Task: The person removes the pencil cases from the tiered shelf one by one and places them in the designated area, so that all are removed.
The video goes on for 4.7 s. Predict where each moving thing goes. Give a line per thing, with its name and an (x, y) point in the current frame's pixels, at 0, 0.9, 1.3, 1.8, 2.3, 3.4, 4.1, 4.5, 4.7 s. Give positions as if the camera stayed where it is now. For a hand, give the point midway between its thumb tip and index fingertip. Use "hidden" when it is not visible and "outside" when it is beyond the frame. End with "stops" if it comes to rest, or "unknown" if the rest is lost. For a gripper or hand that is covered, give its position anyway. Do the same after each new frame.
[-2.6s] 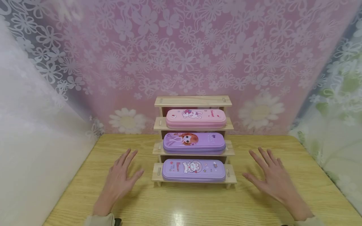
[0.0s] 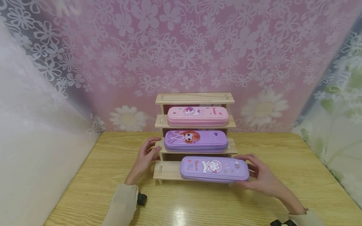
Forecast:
lavender bunny pencil case: (214, 169) (237, 169) (248, 169) (262, 171) (278, 167) (268, 147) (254, 148) (250, 151) (249, 151)
right hand: (239, 169) (263, 168) (275, 169) (290, 170) (307, 170) (289, 151) (271, 160) (264, 164) (262, 166)

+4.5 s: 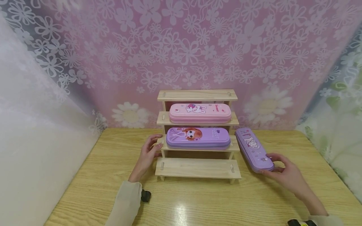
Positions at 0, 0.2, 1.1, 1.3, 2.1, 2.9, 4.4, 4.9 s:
purple cartoon girl pencil case: (199, 137) (199, 137) (199, 137) (199, 137) (199, 137) (198, 137) (197, 142) (199, 146)
right hand: (266, 163) (265, 164) (266, 161) (264, 155) (242, 144) (224, 138) (217, 147) (218, 152)

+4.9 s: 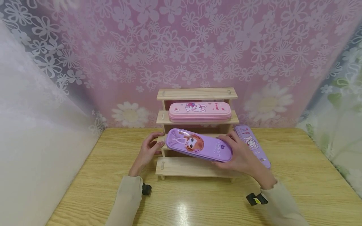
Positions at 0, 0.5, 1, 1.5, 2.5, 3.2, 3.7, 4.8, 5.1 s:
purple cartoon girl pencil case: (199, 145) (213, 144) (232, 141) (259, 133) (284, 134) (286, 142) (283, 148) stops
right hand: (219, 151) (233, 153) (252, 152) (277, 147) (299, 151) (300, 158) (297, 159) (292, 155) (278, 148)

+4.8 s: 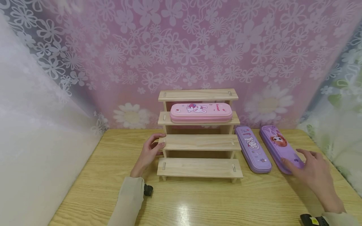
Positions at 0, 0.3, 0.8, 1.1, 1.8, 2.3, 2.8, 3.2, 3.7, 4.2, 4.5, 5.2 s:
pink bunny pencil case: (201, 112) (201, 112) (201, 112) (201, 112) (201, 112) (201, 112) (201, 112) (201, 112) (204, 115) (207, 117) (208, 119) (216, 126)
right hand: (292, 155) (279, 148) (258, 136) (251, 131) (239, 121) (230, 115) (225, 112) (224, 114) (224, 120) (225, 125) (228, 128) (235, 136)

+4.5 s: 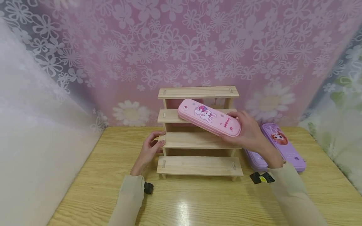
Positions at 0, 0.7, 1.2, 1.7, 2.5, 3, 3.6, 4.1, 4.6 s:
pink bunny pencil case: (209, 117) (216, 124) (228, 128) (242, 130) (265, 129) (282, 132) (301, 140) (312, 145) (315, 148)
right hand: (229, 126) (236, 135) (247, 140) (260, 142) (281, 143) (297, 147) (314, 155) (325, 157) (329, 158)

